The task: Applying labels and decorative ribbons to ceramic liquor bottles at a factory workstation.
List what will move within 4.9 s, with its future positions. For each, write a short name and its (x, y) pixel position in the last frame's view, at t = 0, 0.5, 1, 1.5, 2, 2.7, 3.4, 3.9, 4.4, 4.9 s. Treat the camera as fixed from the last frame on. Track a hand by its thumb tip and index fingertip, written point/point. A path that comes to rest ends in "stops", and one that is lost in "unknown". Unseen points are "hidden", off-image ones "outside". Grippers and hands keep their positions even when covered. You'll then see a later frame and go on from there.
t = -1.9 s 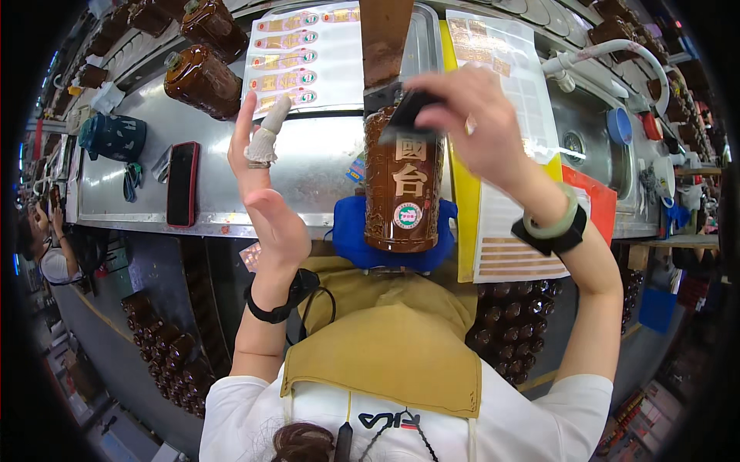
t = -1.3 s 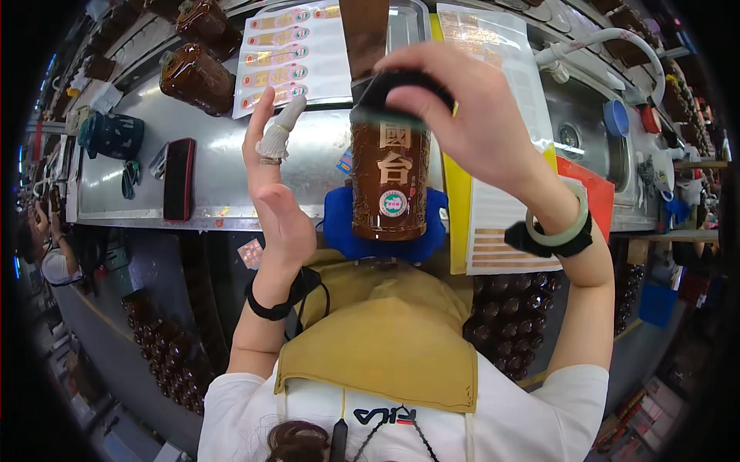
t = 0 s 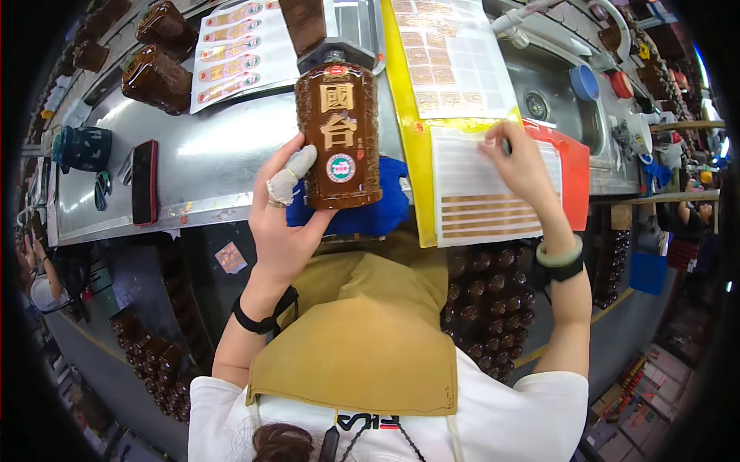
black and green squeegee: (504, 144) (537, 102) (504, 183) (498, 146) (513, 134) (409, 232) (429, 204) stops
gold decorative strip: hidden hidden hidden hidden hidden (349, 217) (342, 203) (349, 204) stops
left hand: (333, 199)/(312, 150) (323, 199)/(314, 148) (321, 194)/(311, 145) (324, 192)/(310, 144) (345, 217)/(307, 147) (336, 224)/(328, 193) (277, 185)/(300, 178) (313, 204)/(305, 180) (313, 203)/(304, 182) (314, 203)/(304, 186)
right hand: (483, 145)/(495, 140) (533, 83)/(532, 81) (485, 165)/(476, 163) (471, 156)/(487, 134) (489, 128)/(493, 123) (370, 228)/(361, 214) (384, 199)/(398, 199) (383, 199)/(398, 201) unknown

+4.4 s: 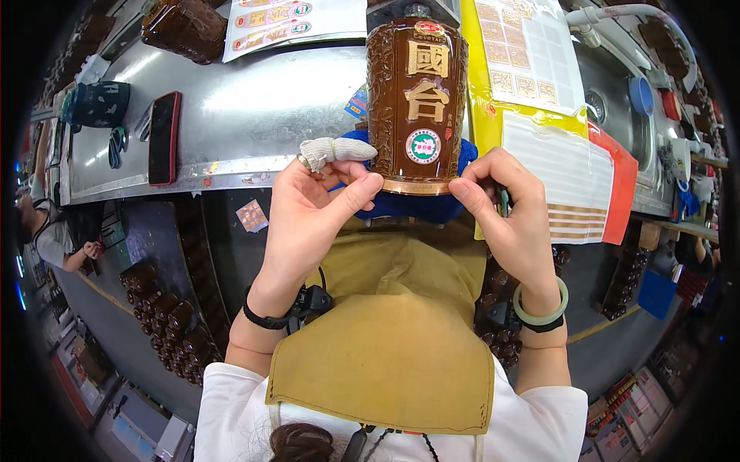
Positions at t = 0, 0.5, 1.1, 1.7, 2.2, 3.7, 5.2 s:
black and green squeegee: (502, 200) (502, 200) (512, 185) (487, 212) (491, 189) (492, 185) (514, 202)
gold decorative strip: (416, 187) (416, 187) (428, 187) (423, 187) (408, 185) (412, 181) (433, 184)
left hand: (374, 180)/(363, 153) (376, 180)/(363, 157) (380, 182)/(364, 153) (380, 182)/(368, 151) (366, 180)/(360, 150) (367, 168)/(360, 141) (401, 211)/(387, 168)

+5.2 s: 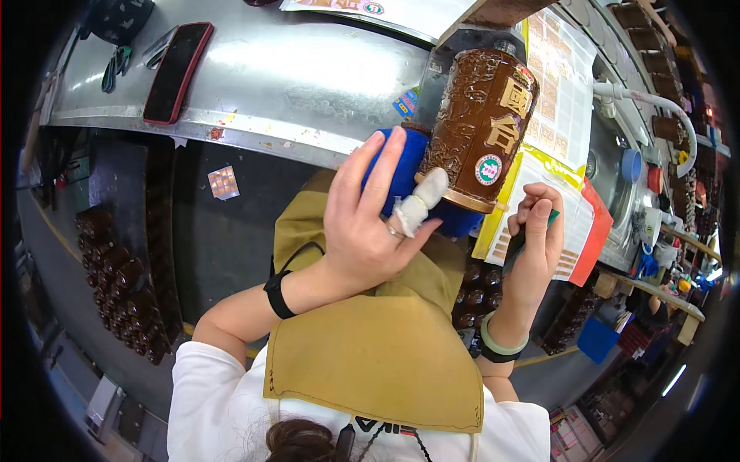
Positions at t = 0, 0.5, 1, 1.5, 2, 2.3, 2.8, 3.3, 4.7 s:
black and green squeegee: (530, 233) (526, 234) (514, 236) (520, 223) (520, 223) (554, 248) (557, 251) (543, 234) (534, 229)
gold decorative strip: (467, 201) (454, 197) (452, 197) (484, 201) (466, 202) (481, 207) (479, 214) (473, 207) (462, 203)
left hand: (424, 217)/(434, 175) (445, 221)/(477, 203) (414, 209)/(411, 163) (448, 202)/(478, 193) (416, 184)/(427, 163) (428, 189)/(441, 177) (432, 188)/(431, 161) (416, 181)/(438, 178) (418, 182)/(427, 154)
right hand: (542, 198)/(526, 193) (551, 203)/(519, 197) (533, 195)/(508, 198) (474, 222)/(507, 189) (482, 220)/(505, 201) (517, 237)/(524, 237) (524, 237)/(533, 243) (513, 217)/(518, 223) (501, 215)/(505, 215)

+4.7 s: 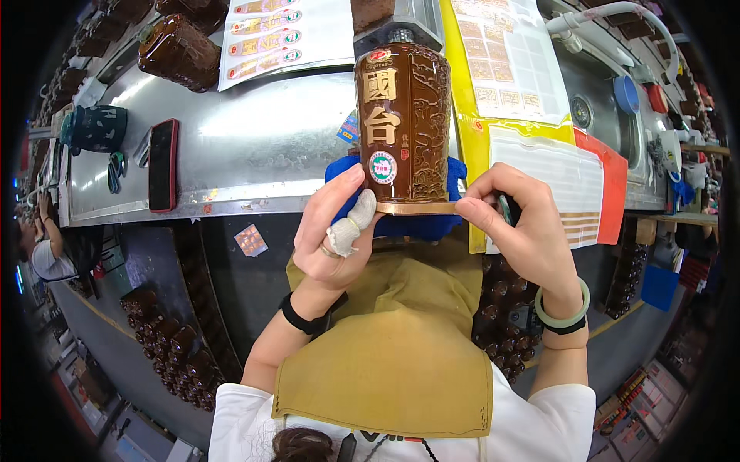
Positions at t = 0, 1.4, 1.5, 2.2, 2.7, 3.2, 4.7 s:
black and green squeegee: (506, 209) (506, 204) (502, 207) (499, 208) (498, 205) (502, 207) (484, 213)
gold decorative strip: (416, 208) (432, 206) (419, 207) (421, 207) (435, 206) (417, 208) (391, 206)
left hand: (375, 200)/(360, 176) (392, 202)/(406, 193) (386, 198)/(385, 185) (394, 202)/(390, 187) (400, 204)/(408, 191) (378, 200)/(370, 179) (385, 202)/(397, 196)
right hand: (461, 207)/(471, 204) (461, 200)/(472, 200) (460, 201)/(469, 202) (454, 202)/(463, 200) (452, 202)/(461, 199) (454, 204)/(464, 202) (436, 207)/(452, 204)

